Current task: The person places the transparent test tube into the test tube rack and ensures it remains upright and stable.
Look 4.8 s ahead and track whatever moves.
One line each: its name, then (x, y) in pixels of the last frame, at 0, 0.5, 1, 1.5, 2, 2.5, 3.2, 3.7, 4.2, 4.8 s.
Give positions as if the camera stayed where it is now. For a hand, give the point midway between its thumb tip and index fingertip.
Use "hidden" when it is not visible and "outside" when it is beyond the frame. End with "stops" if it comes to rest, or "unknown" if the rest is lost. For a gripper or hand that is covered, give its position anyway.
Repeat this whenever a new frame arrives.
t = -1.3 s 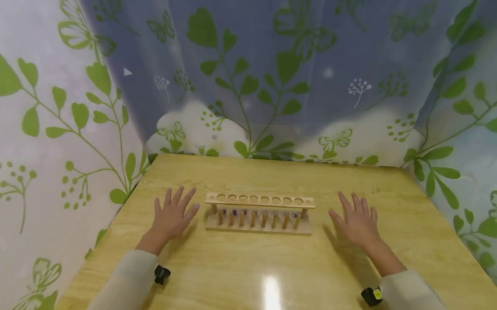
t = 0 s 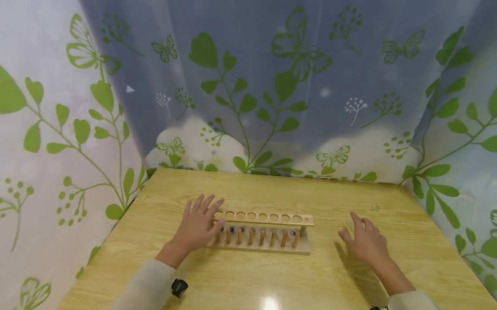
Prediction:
left hand: (226, 207) (233, 212) stops
right hand: (340, 219) (342, 221) (343, 224) (344, 225) (346, 228) (351, 232) (355, 236) (355, 235) (354, 229) (350, 220)

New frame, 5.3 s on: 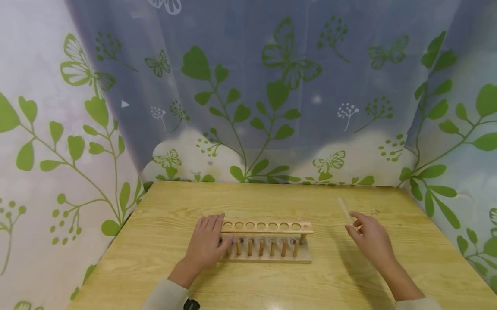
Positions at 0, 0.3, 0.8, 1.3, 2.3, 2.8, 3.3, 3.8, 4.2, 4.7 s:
transparent glass test tube: (351, 220) (350, 217) (350, 209) (349, 204) (346, 202) (345, 201) (343, 201) (337, 201) (329, 202) (322, 205)
right hand: (342, 217) (340, 213) (340, 207) (340, 202) (341, 200) (343, 198) (340, 199) (334, 200) (327, 200) (322, 201)

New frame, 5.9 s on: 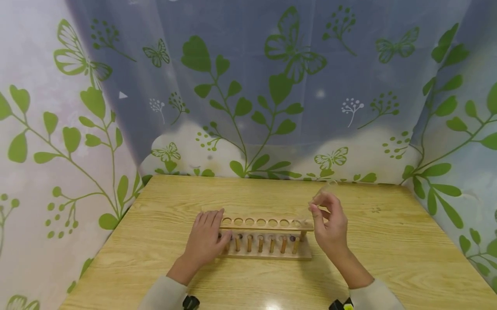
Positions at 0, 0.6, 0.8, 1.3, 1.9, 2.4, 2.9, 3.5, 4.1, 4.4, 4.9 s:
transparent glass test tube: (315, 200) (311, 197) (311, 197) (309, 200) (307, 205) (305, 207) (303, 209) (302, 210) (301, 216) stops
right hand: (312, 197) (306, 194) (306, 195) (305, 196) (303, 197) (301, 199) (300, 201) stops

